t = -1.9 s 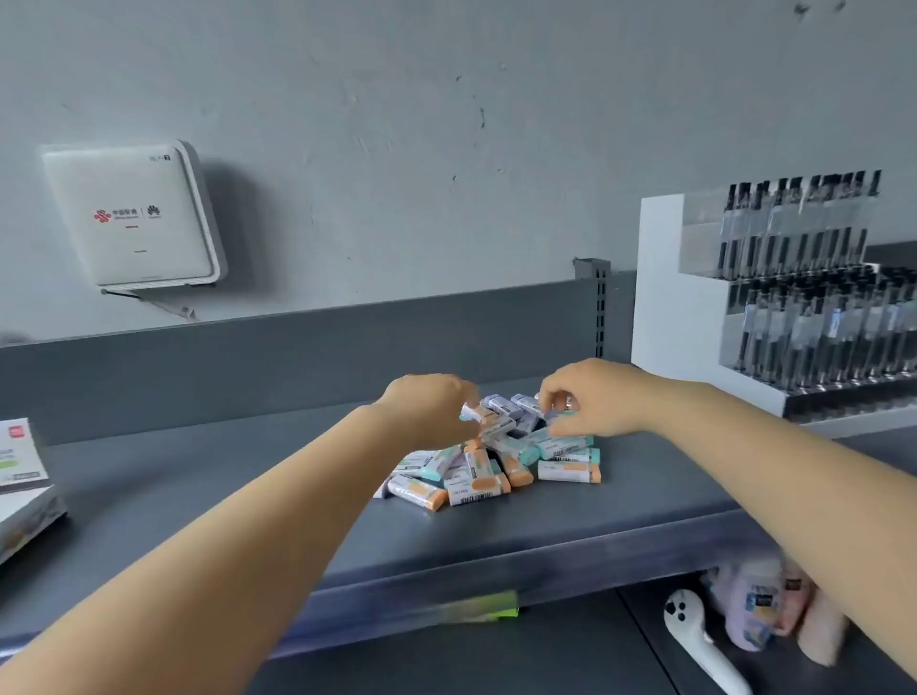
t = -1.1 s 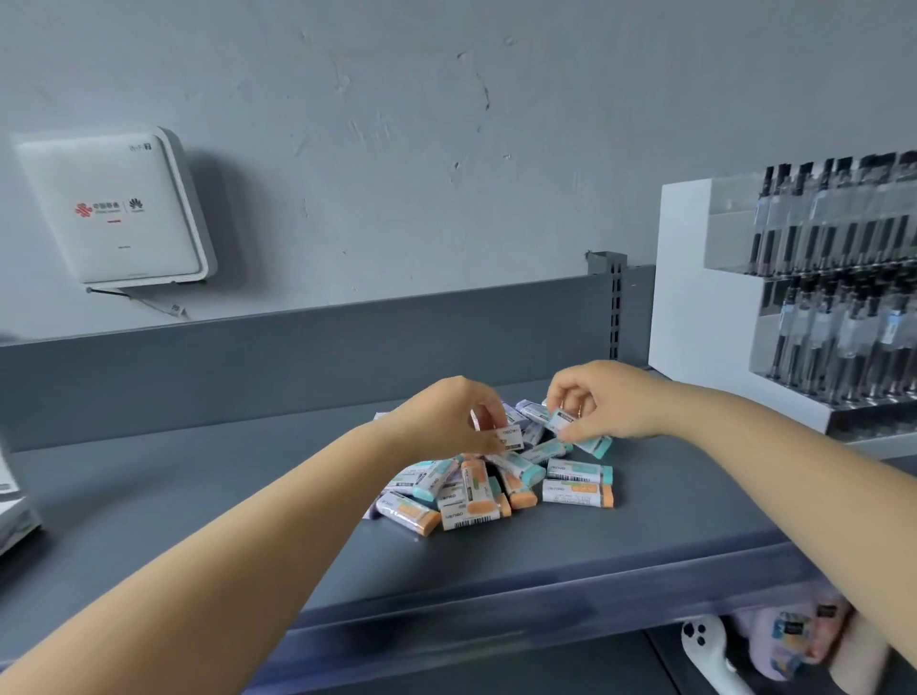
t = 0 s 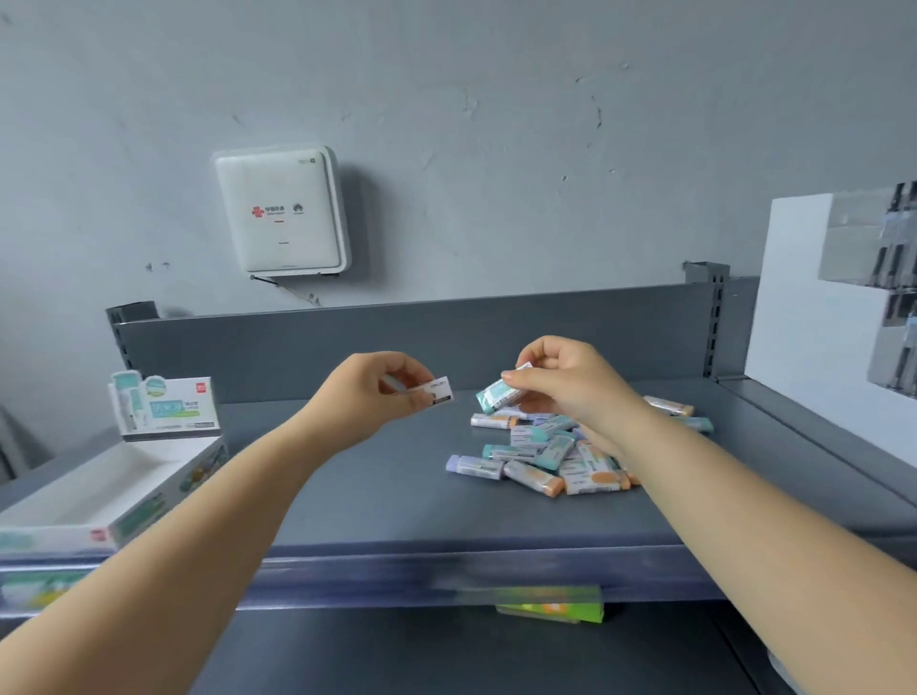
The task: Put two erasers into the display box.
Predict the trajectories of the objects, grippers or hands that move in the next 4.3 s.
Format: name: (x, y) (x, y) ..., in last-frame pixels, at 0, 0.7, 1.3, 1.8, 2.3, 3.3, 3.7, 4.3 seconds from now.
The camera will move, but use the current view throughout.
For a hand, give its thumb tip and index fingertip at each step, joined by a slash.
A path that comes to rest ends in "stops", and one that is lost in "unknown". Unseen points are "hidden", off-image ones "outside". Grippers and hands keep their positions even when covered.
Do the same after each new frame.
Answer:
orange eraser in white sleeve: (430, 391) (34, 466) (36, 437) (29, 438) (60, 451) (11, 458) stops
teal eraser in white sleeve: (504, 390) (169, 440) (118, 414) (104, 398) (138, 414) (109, 478) (105, 477) (100, 475)
left hand: (431, 394)/(433, 389) (85, 457)/(96, 447) (84, 437)/(92, 427) (108, 441)/(125, 427) (140, 455)/(153, 442) (113, 436)/(126, 437) (124, 445)/(128, 450) (114, 412)/(133, 395)
right hand: (501, 378)/(516, 372) (193, 431)/(192, 425) (134, 402)/(130, 403) (132, 386)/(120, 387) (166, 404)/(151, 405) (121, 485)/(130, 475) (123, 479)/(127, 472) (143, 418)/(157, 418)

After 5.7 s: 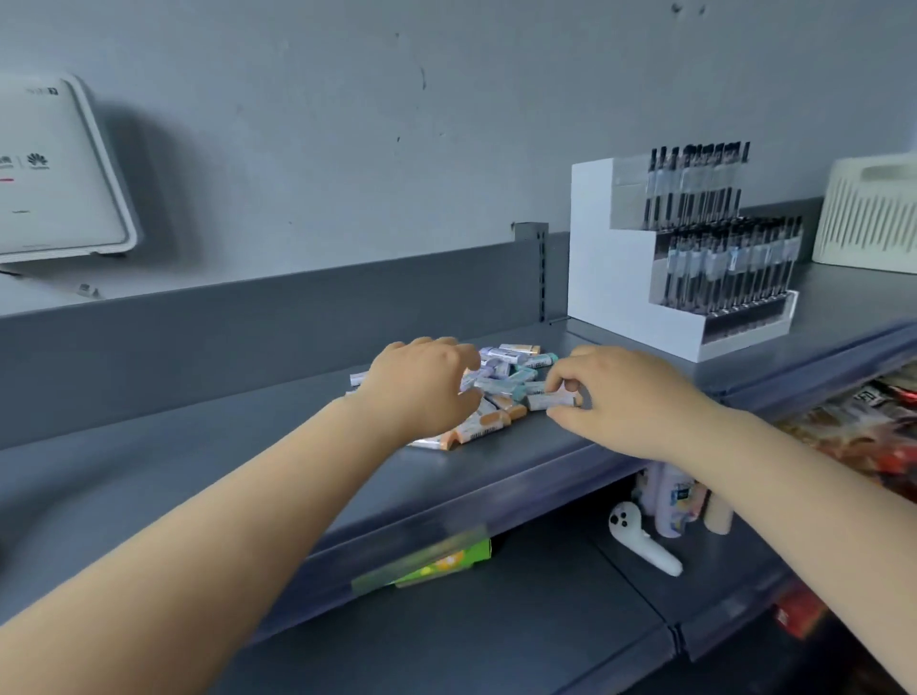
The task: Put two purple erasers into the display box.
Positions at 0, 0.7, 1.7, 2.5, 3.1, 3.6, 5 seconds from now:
purple eraser in white sleeve: hidden (481, 363) (469, 333) (319, 397) outside outside outside
purple eraser in white sleeve: hidden (501, 352) (509, 310) (407, 363) outside outside outside
left hand: (481, 377)/(482, 351) (476, 351)/(481, 342) (470, 339)/(471, 331) (317, 399)/(316, 392) outside outside outside
right hand: (540, 395)/(537, 384) (504, 346)/(510, 349) (507, 314)/(510, 307) (405, 371)/(406, 360) outside outside outside

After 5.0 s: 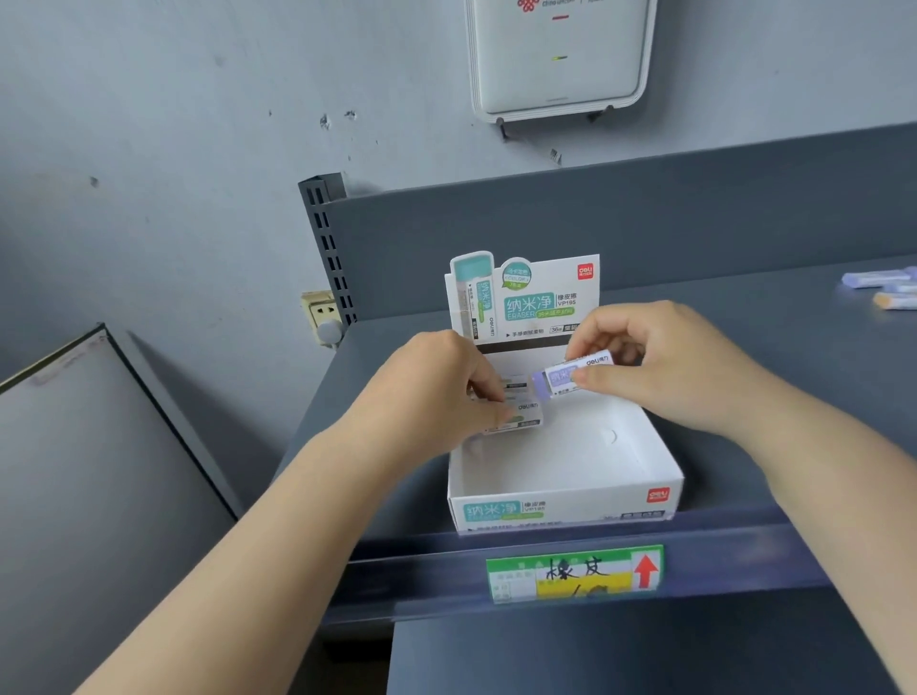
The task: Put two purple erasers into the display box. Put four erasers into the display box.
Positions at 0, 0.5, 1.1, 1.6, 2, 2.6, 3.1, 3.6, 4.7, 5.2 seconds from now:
purple eraser in white sleeve: (512, 417) (509, 424) (511, 423) (490, 420) stops
purple eraser in white sleeve: (573, 375) (573, 394) (579, 419) stops
left hand: (504, 403)/(508, 401) (499, 401)/(516, 406) (497, 400)/(512, 409) (541, 345)/(532, 330) (700, 344)/(679, 297) outside outside outside outside outside
right hand: (570, 376)/(568, 375) (578, 388)/(569, 390) (564, 397)/(557, 415) (626, 332)/(620, 320) (745, 346)/(750, 314) outside outside outside outside outside

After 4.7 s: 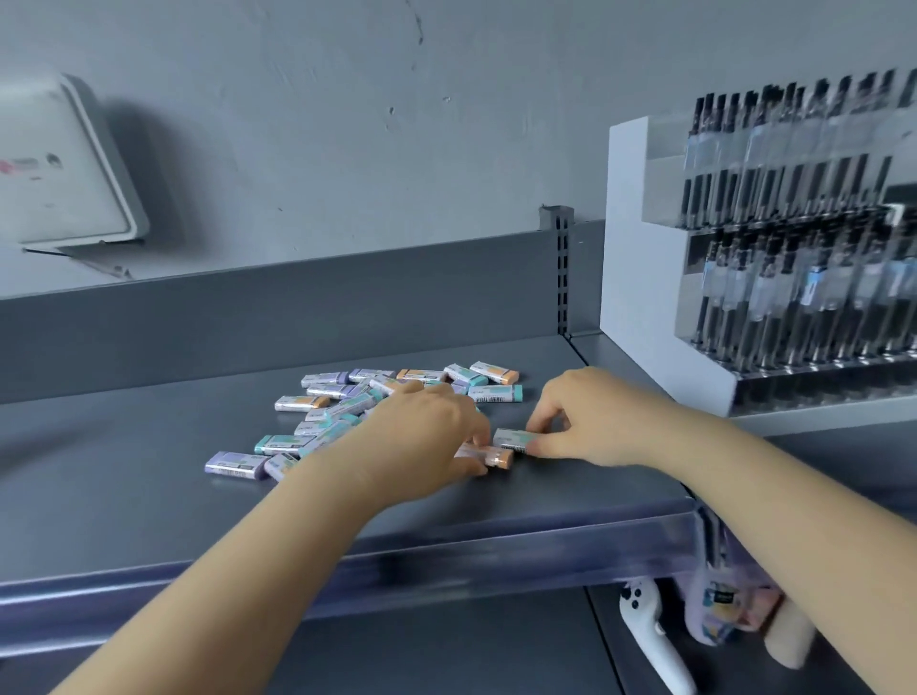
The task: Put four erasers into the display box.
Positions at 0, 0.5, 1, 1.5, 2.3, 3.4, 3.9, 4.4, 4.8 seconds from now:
orange eraser in white sleeve: (486, 456) (485, 441) (140, 498) outside outside outside outside outside outside
teal eraser in white sleeve: (517, 440) (546, 409) (266, 452) outside outside outside outside outside outside
left hand: (498, 451)/(499, 431) (505, 459)/(493, 425) (192, 517)/(147, 502) outside outside outside outside outside outside
right hand: (510, 443)/(524, 450) (534, 411)/(519, 408) (255, 460)/(241, 417) outside outside outside outside outside outside

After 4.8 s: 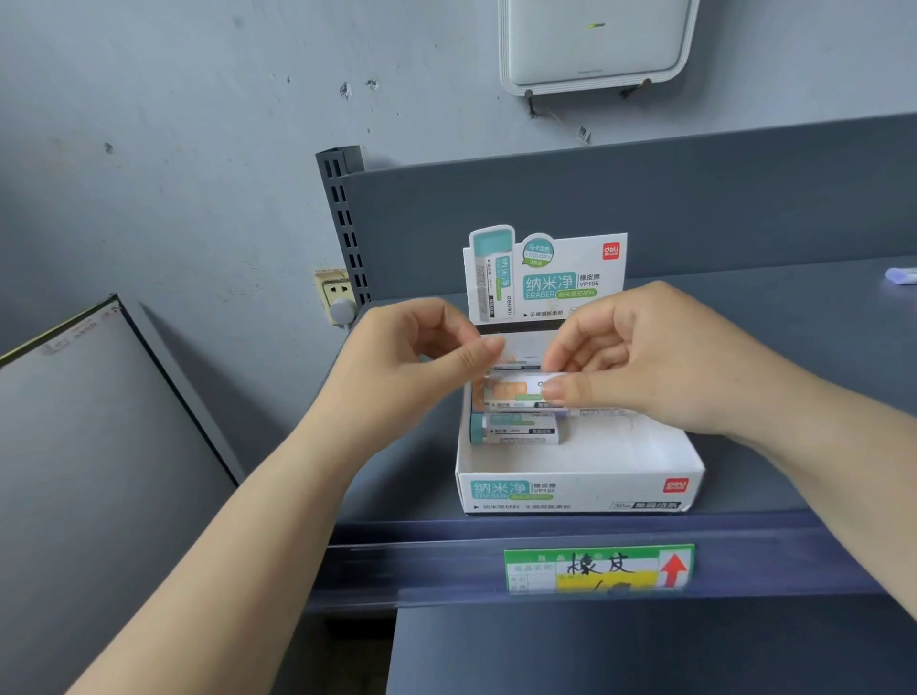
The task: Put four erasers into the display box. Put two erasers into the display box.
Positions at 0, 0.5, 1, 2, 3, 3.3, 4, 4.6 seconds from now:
orange eraser in white sleeve: (519, 391) (517, 449) (525, 464) (535, 464) stops
left hand: (517, 341)/(485, 361) (479, 365)/(481, 369) (481, 379)/(486, 387) outside outside outside outside outside
right hand: (530, 400)/(540, 384) (518, 457)/(536, 451) (526, 451)/(535, 454) outside outside outside outside outside

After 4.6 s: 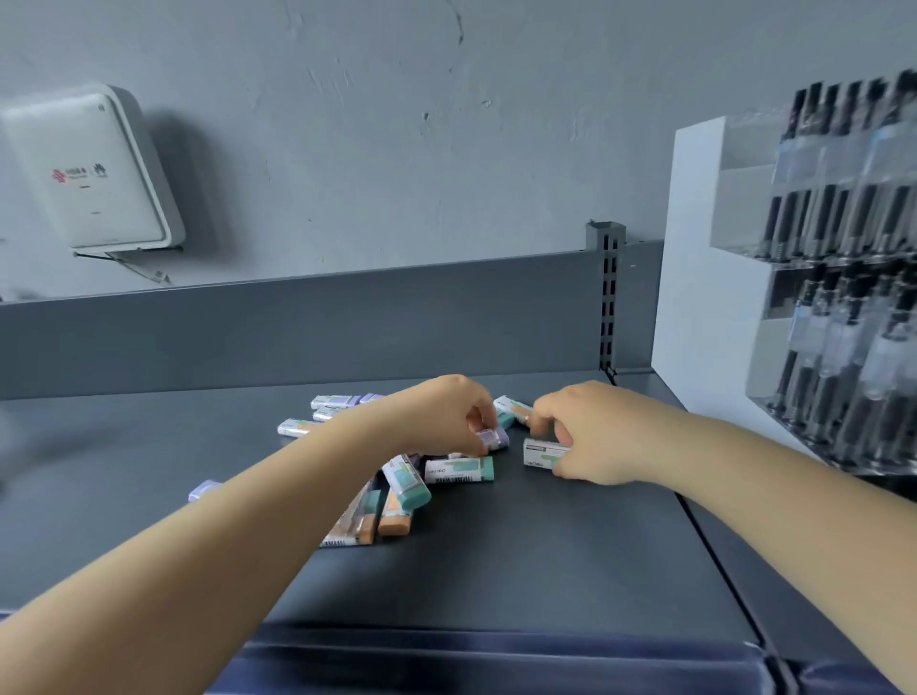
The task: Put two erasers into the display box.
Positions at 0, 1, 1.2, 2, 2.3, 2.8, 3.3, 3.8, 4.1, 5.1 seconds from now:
purple eraser in white sleeve: (489, 440) (262, 459) (82, 518) outside outside outside outside outside outside outside
teal eraser in white sleeve: (549, 454) (377, 467) (221, 521) outside outside outside outside outside outside outside
left hand: (486, 440)/(497, 430) (270, 461)/(245, 438) (80, 530)/(45, 506) outside outside outside outside outside outside outside
right hand: (556, 450)/(530, 437) (348, 482)/(344, 456) (178, 539)/(196, 520) outside outside outside outside outside outside outside

